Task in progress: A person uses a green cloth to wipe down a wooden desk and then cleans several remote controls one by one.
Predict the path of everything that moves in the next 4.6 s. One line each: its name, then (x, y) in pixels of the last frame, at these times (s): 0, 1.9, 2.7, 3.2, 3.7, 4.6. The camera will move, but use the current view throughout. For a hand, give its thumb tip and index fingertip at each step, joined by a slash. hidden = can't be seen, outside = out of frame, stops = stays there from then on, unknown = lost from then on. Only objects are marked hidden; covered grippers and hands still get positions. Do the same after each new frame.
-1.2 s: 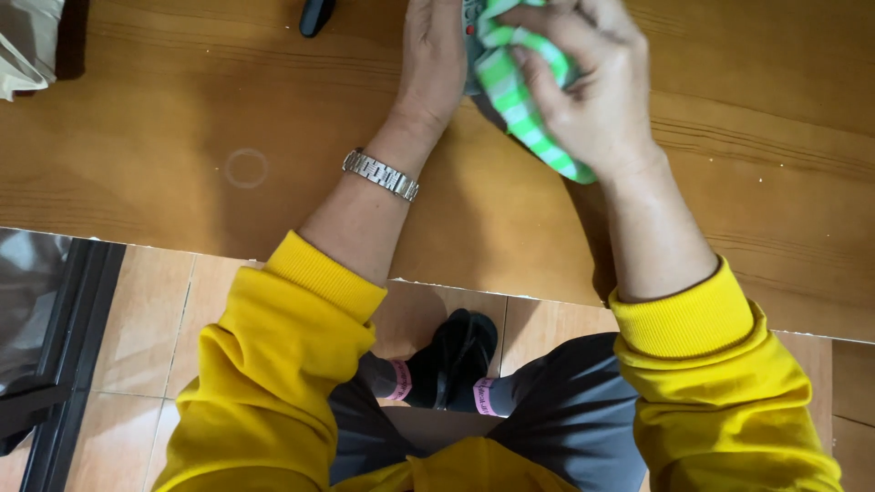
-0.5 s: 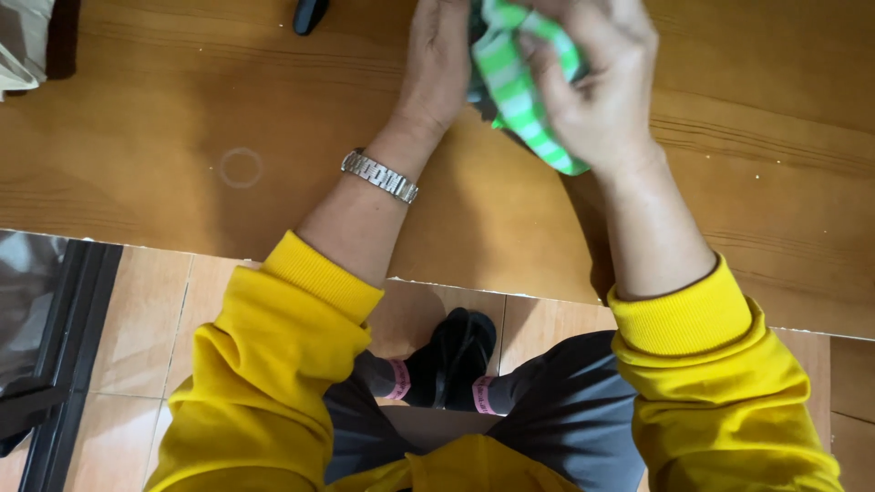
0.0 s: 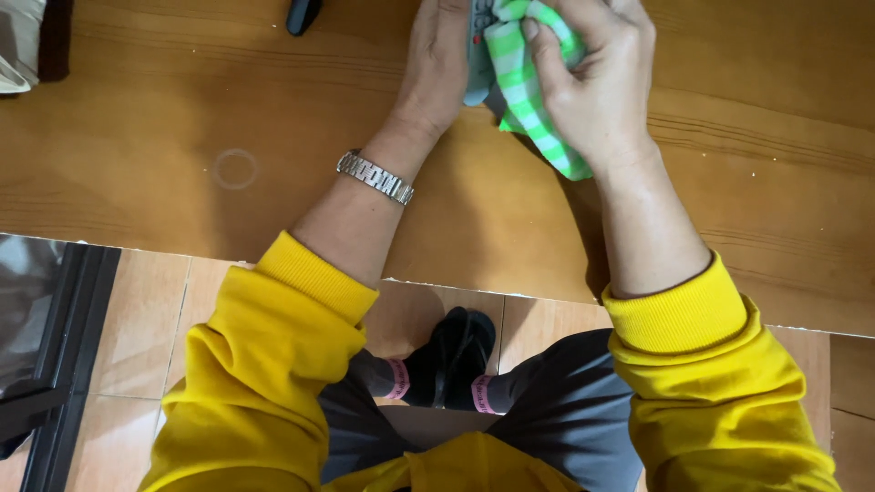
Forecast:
green and white striped cloth: (530, 82) (549, 88) (532, 79) (540, 80) (512, 87) (477, 108)
light gray remote control: (480, 30) (479, 31) (642, 50) (657, 33) (658, 44) (659, 67)
left hand: outside outside/(525, 13) outside/(489, 9) (496, 77)/(459, 53) (471, 13)/outside (481, 63)/(475, 20)
right hand: (537, 22)/(535, 19) outside/(621, 7) outside/(632, 4) (620, 39)/(672, 4) unknown

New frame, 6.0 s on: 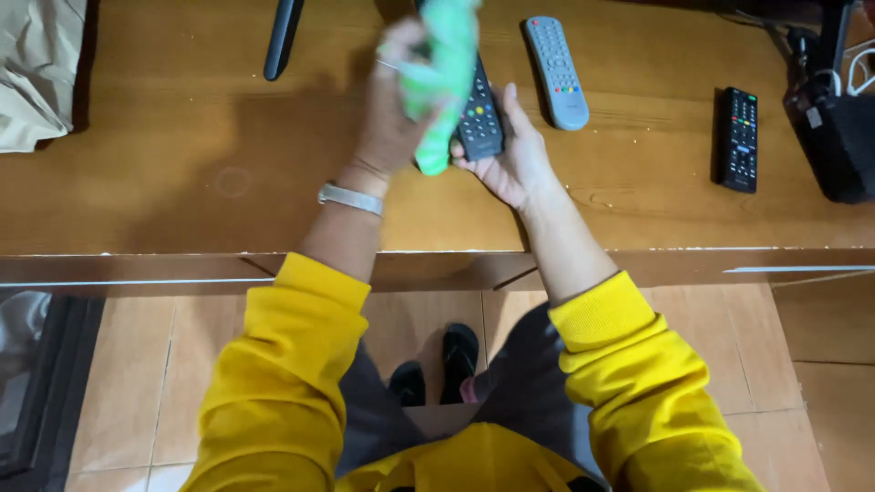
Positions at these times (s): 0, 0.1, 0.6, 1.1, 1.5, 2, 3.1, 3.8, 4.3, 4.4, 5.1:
green and white striped cloth: (442, 75) (464, 78) (402, 55) (443, 62) (442, 79) (341, 62) (383, 72) (377, 54) (386, 56) (380, 50) (366, 37)
long black remote with white buttons: (469, 79) (443, 35) (425, 84) (449, 81) (436, 100) (424, 105) (457, 89) (636, 106) (573, 61) (549, 51) (504, 41)
left hand: (452, 93)/(430, 27) (503, 135)/(503, 99) (414, 57)/(402, 23) (471, 113)/(500, 88) (462, 92)/(466, 48) (359, 43)/(342, 20) (342, 38)/(361, 32) (319, 29)/(347, 24) (332, 18)/(359, 12) (321, 14)/(351, 6) (297, 13)/outside
right hand: (508, 86)/(468, 91) (497, 91)/(464, 85) (477, 103)/(447, 91) (497, 100)/(466, 119) (490, 107)/(457, 123) (486, 114)/(450, 105) (511, 95)/(470, 93) (681, 146)/(660, 137) (600, 77)/(589, 76) (576, 67)/(568, 66) (659, 76)/(679, 60)

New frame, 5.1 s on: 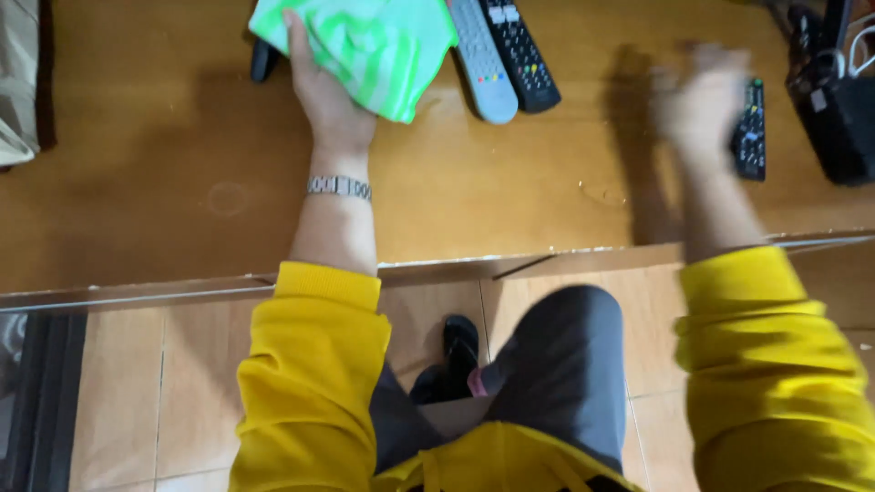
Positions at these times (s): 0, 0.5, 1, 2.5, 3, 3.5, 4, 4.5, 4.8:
green and white striped cloth: (366, 46) (380, 56) (364, 52) (419, 29) (347, 49) (410, 86) (410, 86) (414, 70) (423, 76)
short black Sony remote: (751, 128) (736, 129) (498, 108) (440, 66) (418, 70) (451, 54) (404, 71) (310, 66) (324, 53)
left hand: (290, 22)/outside (310, 19)/outside (287, 26)/(329, 1) (452, 65)/(459, 10) (317, 28)/(305, 21) (353, 26)/(349, 9) (368, 19)/(422, 17) (245, 35)/(313, 23) (255, 32)/(322, 16)
right hand: (661, 73)/(681, 55) (721, 145)/(771, 117) (524, 140)/(504, 102) (440, 54)/(423, 54) (446, 44)/(402, 86) (470, 33)/(434, 51) (428, 66)/(410, 67) (365, 114)/(348, 56) (401, 82)/(379, 60)

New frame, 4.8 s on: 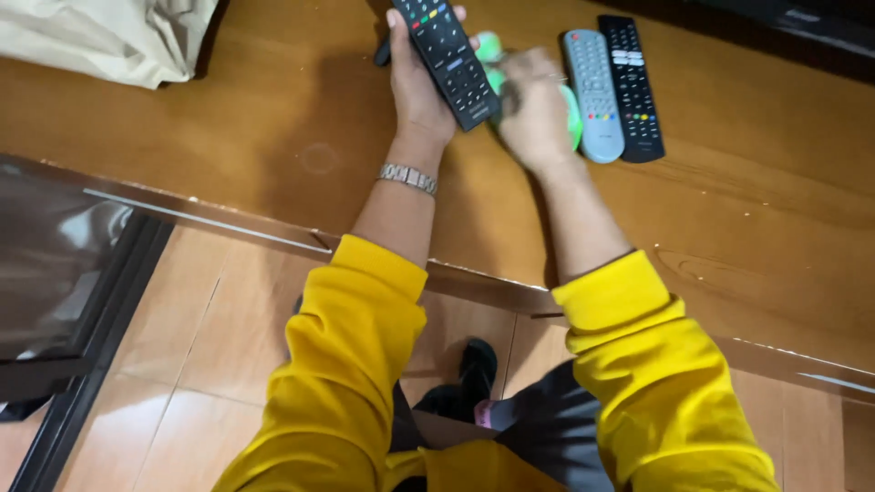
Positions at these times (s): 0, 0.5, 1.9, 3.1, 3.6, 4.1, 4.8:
green and white striped cloth: (530, 93) (504, 96) (523, 107) (558, 85) (545, 90) (567, 96) (560, 96)
short black Sony remote: (446, 46) (475, 52) (462, 48) (516, 85) (509, 93) (526, 99) (520, 96)
left hand: (390, 15)/(453, 14) (458, 6)/outside (416, 2)/(455, 2) (512, 23)/(549, 32) (516, 31)/(550, 35) (533, 49)/(537, 42) (529, 43)/(544, 38)
right hand: (507, 93)/(493, 67) (494, 78)/(495, 59) (525, 77)/(532, 50) (569, 48)/(578, 33) (546, 62)/(548, 42) (583, 55)/(586, 42) (580, 49)/(584, 43)

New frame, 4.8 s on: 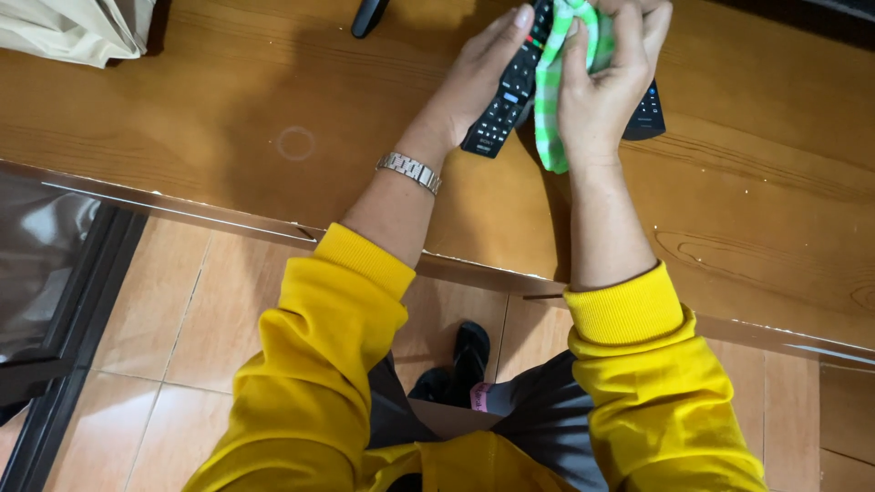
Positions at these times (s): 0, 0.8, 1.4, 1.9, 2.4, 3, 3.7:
green and white striped cloth: (561, 74) (530, 95) (525, 97) (519, 99) (514, 107) (518, 108) (508, 120)
short black Sony remote: (517, 74) (482, 38) (495, 31) (493, 31) (484, 31) (478, 31) (471, 31)
left hand: (527, 13)/(542, 9) outside/(491, 1) outside outside outside outside/(476, 0) outside/(454, 13)
right hand: (584, 20)/(588, 13) (526, 53)/(538, 42) (513, 61)/(510, 48) (502, 64)/(505, 59) (492, 80)/(494, 71) (503, 82)/(504, 69) (488, 99)/(488, 87)

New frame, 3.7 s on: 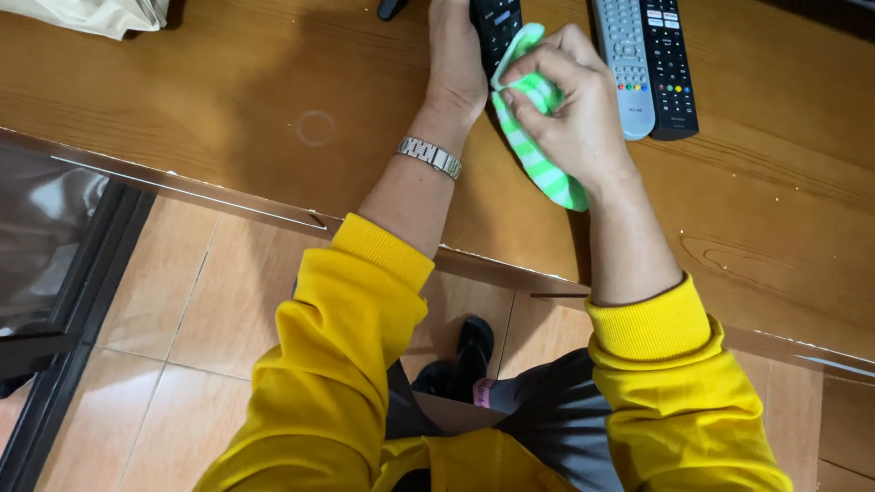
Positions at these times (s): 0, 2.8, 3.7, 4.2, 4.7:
green and white striped cloth: (530, 112) (561, 100) (560, 95) (584, 80) (597, 59)
short black Sony remote: (498, 16) (531, 35) (530, 44) (552, 38) (567, 7)
left hand: outside outside outside/(556, 10) outside outside
right hand: (511, 89)/(512, 77) (568, 41)/(572, 38) (575, 29)/(581, 29) (612, 12)/(618, 13) (621, 9)/outside

